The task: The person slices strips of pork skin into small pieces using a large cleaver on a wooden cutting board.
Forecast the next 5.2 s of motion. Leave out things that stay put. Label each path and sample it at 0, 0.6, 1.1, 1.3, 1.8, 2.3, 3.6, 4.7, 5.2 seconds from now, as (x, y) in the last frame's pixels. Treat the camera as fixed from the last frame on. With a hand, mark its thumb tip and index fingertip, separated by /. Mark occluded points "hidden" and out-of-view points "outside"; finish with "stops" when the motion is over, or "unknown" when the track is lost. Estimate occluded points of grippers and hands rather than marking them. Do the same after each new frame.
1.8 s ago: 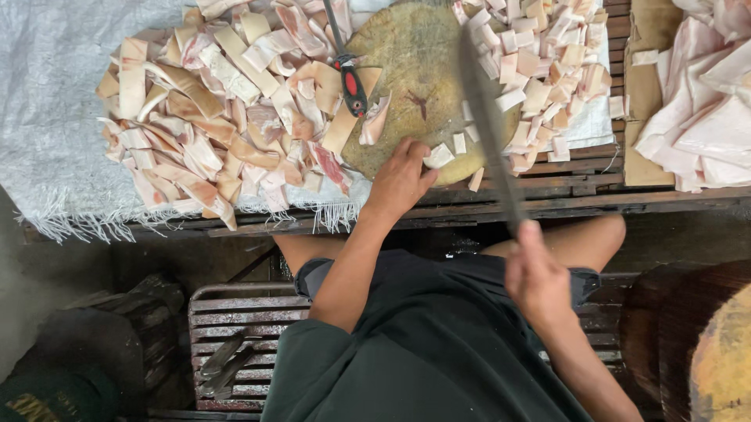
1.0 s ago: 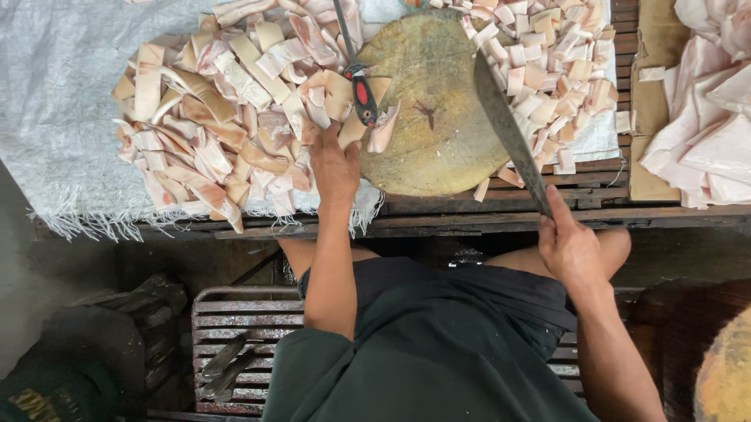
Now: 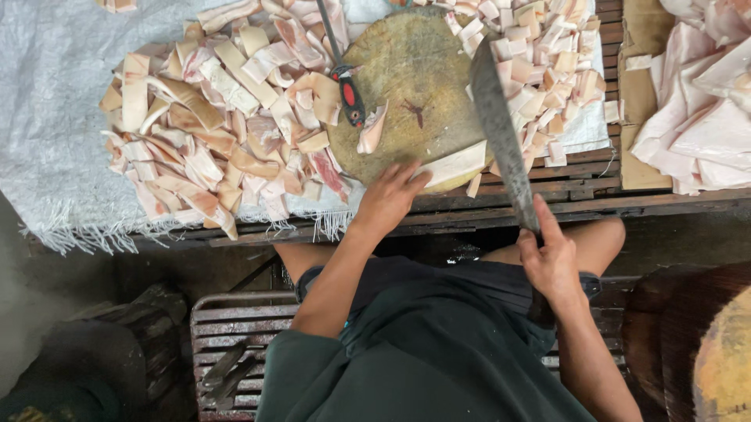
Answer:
large cleaver: (505, 141) (478, 156) (473, 149) (538, 124) (510, 130) (529, 128) (472, 170) (486, 150) (460, 157)
long pork skin strip: (451, 165) (440, 174) (438, 176) (440, 170) (438, 171) (434, 168) hidden hidden hidden
pointed pink pork skin scrap: (371, 131) (371, 131) (371, 131) (371, 131) (371, 131) (371, 131) (379, 133) (436, 157) (428, 164)
left hand: (410, 191)/(426, 171) (420, 196)/(417, 186) (425, 192)/(419, 182) (428, 190)/(422, 180) (432, 186)/(426, 174) (433, 185)/(423, 163) (379, 153)/(370, 139) (413, 174)/(420, 162) (413, 176)/(417, 168)
right hand: (527, 230)/(541, 194) (523, 245)/(527, 209) (514, 252)/(518, 215) (537, 250)/(558, 222) (521, 254)/(538, 227) (527, 254)/(549, 227) (518, 257)/(519, 224) (530, 254)/(535, 218) (510, 257)/(513, 219)

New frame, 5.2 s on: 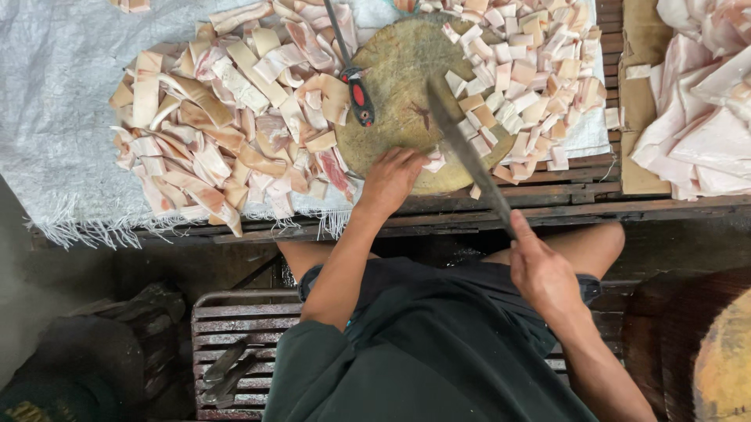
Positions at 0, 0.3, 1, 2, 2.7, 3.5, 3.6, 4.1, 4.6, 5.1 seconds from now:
large cleaver: (467, 152) (582, 119) (451, 174) (503, 132) (523, 129) (483, 164) (526, 143) (564, 136) (502, 124) (492, 125)
thin white pork skin strip: hidden hidden (324, 141) (457, 152) (445, 162) (447, 156) hidden hidden hidden hidden
left hand: (419, 171)/(423, 164) (421, 174)/(418, 163) (327, 157)/(315, 128) (441, 157)/(440, 151) (425, 168)/(425, 162) (439, 173)/(430, 157) (476, 177)/(456, 136) (508, 36)/outside outside (306, 70)/(261, 40)
right hand: (515, 253)/(519, 215) (542, 255)/(569, 233) (515, 252)/(514, 219) (529, 227)/(542, 194) (543, 252)/(561, 220) (523, 255)/(535, 219) (538, 243)/(558, 210) (554, 223)/(577, 195) (521, 207)/(530, 179) (507, 205)/(517, 176)

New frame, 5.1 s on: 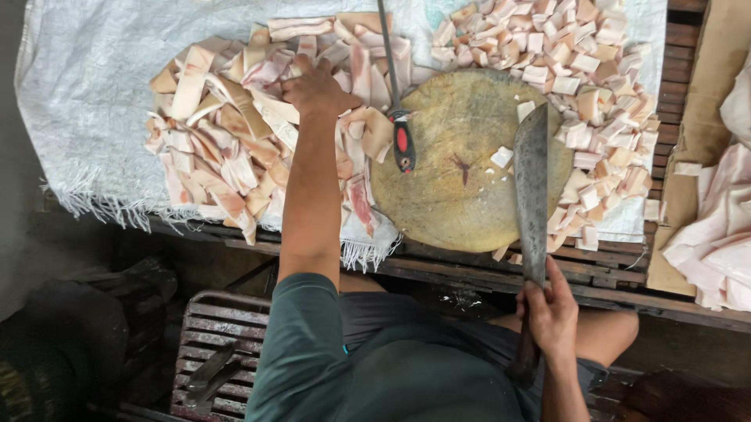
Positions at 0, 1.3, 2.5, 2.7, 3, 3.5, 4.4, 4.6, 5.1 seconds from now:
large cleaver: (532, 199) (569, 193) (538, 217) (570, 214) (522, 231) (525, 221) (591, 212) (512, 230) (516, 226)
pork skin strip with red patch: hidden (445, 183) (479, 227) (487, 227) (484, 231) (489, 227) (496, 228) (490, 231) (486, 228)
left hand: (360, 104)/(323, 65) (436, 194)/(432, 169) (454, 235)/(458, 220) (462, 230)/(466, 213) (459, 231)/(467, 215) (473, 230)/(470, 211) (484, 228)/(475, 220) (483, 224)/(476, 220) (470, 220)/(465, 209)
right hand: (529, 284)/(545, 256) (586, 289)/(596, 254) (550, 331)/(569, 299) (569, 342)/(597, 321) (545, 340)/(559, 307) (555, 336)/(567, 304) (565, 343)/(595, 318) (539, 335)/(551, 302) (538, 334)/(552, 301)

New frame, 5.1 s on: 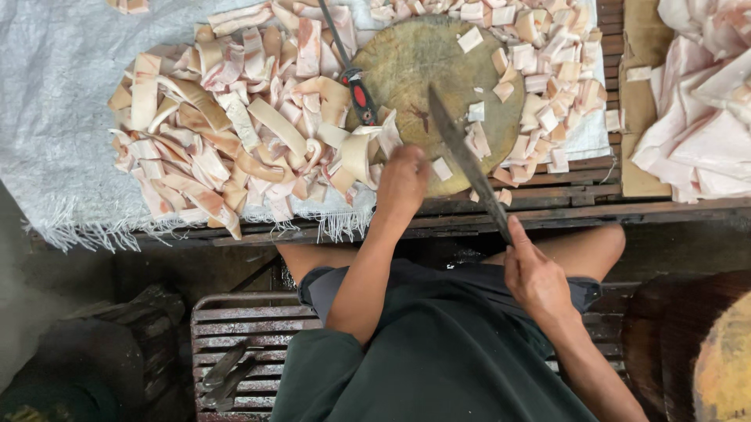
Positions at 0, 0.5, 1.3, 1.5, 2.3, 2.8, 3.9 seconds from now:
large cleaver: (466, 158) (479, 155) (519, 138) (491, 140) (452, 132) (463, 158) (547, 129)
curved white pork skin strip: (388, 135) (393, 130) (467, 108) (455, 149) (480, 145) stops
wide cream pork skin strip: hidden (363, 141) (435, 109) (422, 172) (429, 179) (413, 159) (447, 164)
left hand: (424, 164)/(417, 156) (400, 157)/(385, 125) (446, 119)/(444, 105) (421, 156)/(425, 148) (430, 175)/(423, 181) (415, 174)/(410, 161) (408, 188)/(419, 176)
right hand: (509, 254)/(514, 219) (518, 246)/(523, 212) (536, 238)/(551, 205) (522, 246)/(533, 210) (507, 236)/(510, 207) (508, 244)/(511, 209) (545, 249)/(565, 221)

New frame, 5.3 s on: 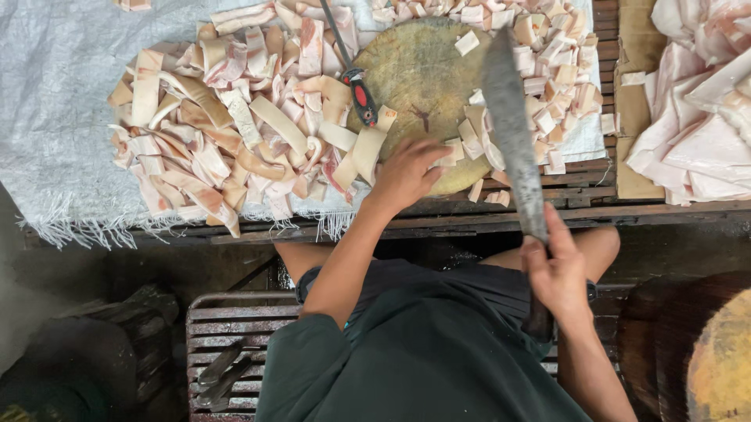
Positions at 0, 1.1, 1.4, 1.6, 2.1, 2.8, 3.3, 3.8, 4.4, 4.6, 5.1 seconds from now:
large cleaver: (514, 135) (497, 138) (536, 116) (472, 147) (463, 152) (503, 122) (464, 164) (498, 127) (551, 113) (467, 157) (513, 131)
curved white pork skin strip: (481, 129) (457, 152) (451, 154) (446, 156) (441, 164) (439, 162) (429, 168) hidden hidden hidden hidden
wide pale pink pork skin strip: hidden hidden hidden hidden hidden hidden hidden (410, 151) (437, 158) (430, 167) (440, 158)
left hand: (438, 172)/(446, 152) (440, 170)/(445, 153) (425, 182)/(426, 161) (422, 182)/(420, 164) (428, 179)/(423, 161) (435, 177)/(426, 162) (390, 169)/(377, 149) (401, 163)/(401, 161) (415, 167)/(408, 156) (414, 168)/(409, 157) (420, 166)/(417, 156)
right hand: (531, 239)/(549, 202) (528, 223)/(535, 188) (543, 231)/(562, 205) (517, 242)/(517, 206) (510, 242)/(513, 206) (525, 248)/(541, 216) (513, 262)/(516, 226) (533, 211)/(537, 178) (543, 236)/(566, 209) (509, 245)/(514, 210) (529, 242)/(547, 215)

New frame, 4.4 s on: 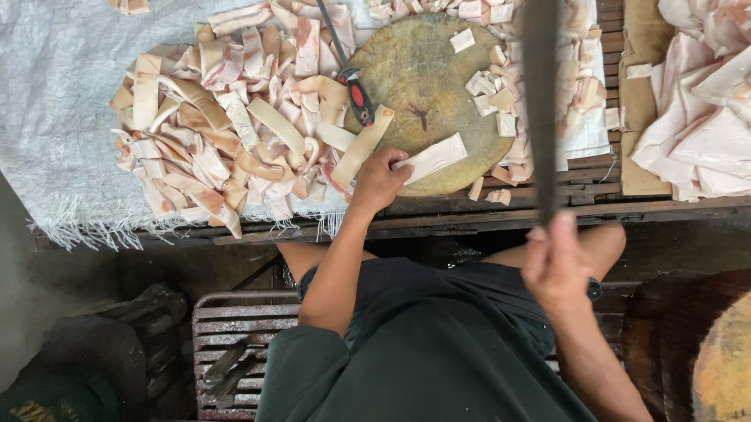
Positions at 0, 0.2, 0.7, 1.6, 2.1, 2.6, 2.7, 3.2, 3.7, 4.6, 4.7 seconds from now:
large cleaver: (542, 111) (461, 158) (505, 130) (498, 124) (521, 121) (511, 134) (560, 124) (516, 127) (495, 136) (568, 115) (551, 122)
left hand: (409, 168)/(403, 157) (409, 169)/(404, 158) (415, 167)/(412, 157) (424, 165)/(418, 153) (434, 173)/(433, 159) (430, 185)/(426, 169) (429, 185)/(425, 172) (428, 180)/(426, 170) (428, 180)/(425, 169) (508, 110)/(478, 58) (501, 63)/(473, 9)
right hand: (537, 237)/(560, 209) (506, 246)/(509, 210) (524, 243)/(541, 216) (526, 244)/(541, 205) (540, 241)/(561, 213) (536, 247)/(550, 215) (553, 251)/(579, 225) (534, 245)/(551, 213) (527, 249)/(540, 218) (547, 221)/(576, 190) (537, 220)/(562, 190)

